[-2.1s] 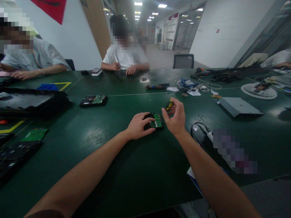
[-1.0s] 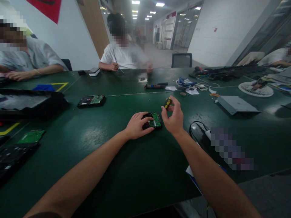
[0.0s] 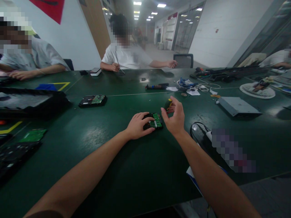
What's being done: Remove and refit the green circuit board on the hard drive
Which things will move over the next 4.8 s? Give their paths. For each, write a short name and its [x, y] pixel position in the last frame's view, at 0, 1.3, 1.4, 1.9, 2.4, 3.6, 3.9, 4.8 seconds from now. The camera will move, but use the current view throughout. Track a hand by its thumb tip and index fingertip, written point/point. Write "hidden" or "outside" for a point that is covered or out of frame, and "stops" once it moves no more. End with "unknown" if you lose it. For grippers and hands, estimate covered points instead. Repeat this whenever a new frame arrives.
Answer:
black and yellow screwdriver: [167, 105] [166, 106] [166, 105] [165, 108] [168, 111] [169, 111] [168, 112] [163, 111]
right hand: [164, 109]/[171, 96] [163, 110]/[168, 96] [165, 109]/[167, 97] [169, 103]/[167, 101] [172, 103]/[168, 106] [172, 102]/[167, 108] [170, 103]/[165, 109] [160, 103]/[158, 107]

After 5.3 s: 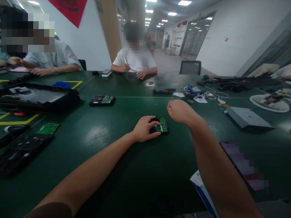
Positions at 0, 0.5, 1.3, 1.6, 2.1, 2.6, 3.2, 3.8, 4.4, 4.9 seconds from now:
black and yellow screwdriver: [170, 115] [170, 113] [170, 113] hidden hidden hidden hidden [169, 112] [167, 108] [168, 105]
right hand: [171, 108]/[170, 111] [171, 113]/[169, 112] [171, 114]/[171, 113] [167, 112]/[169, 112] [167, 113]/[169, 113] [170, 113]/[169, 113] [166, 115]/[163, 115] [166, 112]/[168, 113] [162, 108]/[165, 109] [162, 100]/[161, 104]

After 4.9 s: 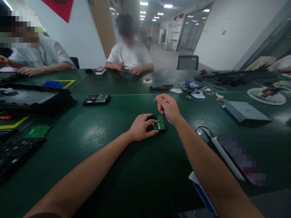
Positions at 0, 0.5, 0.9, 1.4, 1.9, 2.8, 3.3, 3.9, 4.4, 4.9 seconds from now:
black and yellow screwdriver: [164, 102] [166, 107] [166, 108] [165, 106] [160, 109] [166, 103] [165, 101] stops
right hand: [158, 96]/[157, 101] [166, 94]/[162, 98] [164, 96]/[161, 103] [164, 93]/[160, 99] [156, 100]/[156, 103] [160, 97]/[161, 97] [161, 101]/[159, 93] [160, 102]/[160, 96] stops

